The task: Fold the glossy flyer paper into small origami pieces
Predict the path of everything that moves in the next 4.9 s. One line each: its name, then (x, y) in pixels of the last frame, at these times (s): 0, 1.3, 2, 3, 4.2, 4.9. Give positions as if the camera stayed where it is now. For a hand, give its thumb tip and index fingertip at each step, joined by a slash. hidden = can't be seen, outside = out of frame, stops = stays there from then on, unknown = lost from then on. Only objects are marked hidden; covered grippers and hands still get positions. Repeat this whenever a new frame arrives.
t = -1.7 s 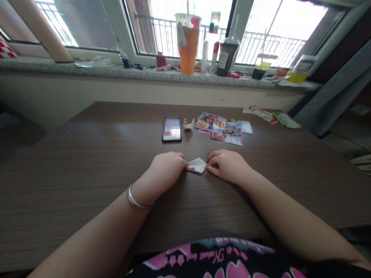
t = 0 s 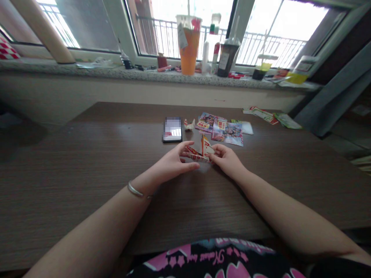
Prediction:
folded red and white flyer paper: (201, 152) (198, 155) (198, 156) (196, 155) stops
left hand: (199, 167)/(195, 144) (198, 158)/(200, 159) (199, 158)/(201, 159) (197, 158)/(196, 159) (197, 160)/(193, 163) (196, 159)/(193, 162)
right hand: (205, 155)/(206, 154) (205, 158)/(206, 158) (205, 158)/(206, 158) (203, 162)/(200, 156) stops

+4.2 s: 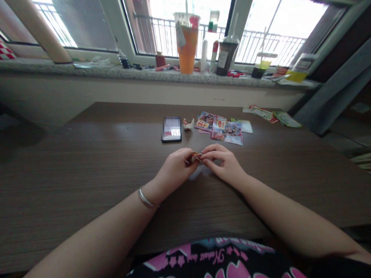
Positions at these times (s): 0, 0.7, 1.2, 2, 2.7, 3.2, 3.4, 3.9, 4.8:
folded red and white flyer paper: (196, 158) (196, 158) (198, 159) (202, 158) (201, 166) (201, 163) (201, 164) (201, 162) (201, 165)
left hand: (198, 162)/(195, 165) (197, 161)/(195, 164) (198, 162)/(196, 165) (202, 159)/(202, 159) (199, 160)/(201, 160) (199, 159)/(198, 159) (198, 159)/(197, 160) (198, 158)/(199, 158) (195, 159)/(196, 160)
right hand: (204, 161)/(199, 161) (204, 161)/(201, 160) (208, 162)/(206, 163) stops

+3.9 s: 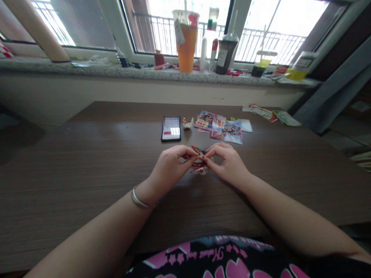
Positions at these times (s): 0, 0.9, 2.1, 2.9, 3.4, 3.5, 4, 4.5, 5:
left hand: (197, 157)/(198, 157) (194, 158)/(195, 159) (191, 162)/(190, 165) (200, 161)/(199, 160) (197, 155)/(200, 158) (193, 152)/(198, 156) (194, 154)/(189, 136) (206, 164)/(206, 158) (202, 158)/(203, 156)
right hand: (206, 159)/(207, 161) (206, 160)/(205, 160) (205, 162)/(204, 161) (205, 158)/(202, 159) (203, 158)/(202, 158) (204, 158)/(202, 157) (204, 153)/(206, 153) (204, 155)/(205, 152) (201, 157)/(196, 152)

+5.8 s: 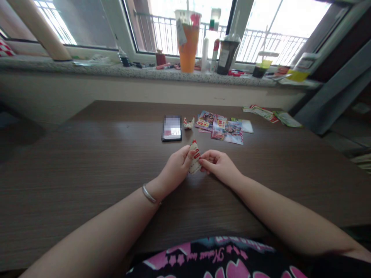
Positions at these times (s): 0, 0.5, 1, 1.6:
left hand: (196, 149)/(194, 160) (203, 161)/(201, 159) (195, 158)/(192, 165) (198, 158)/(202, 155)
right hand: (196, 162)/(199, 162) (201, 156)/(204, 156) (202, 155)/(202, 147) (203, 149)/(202, 150)

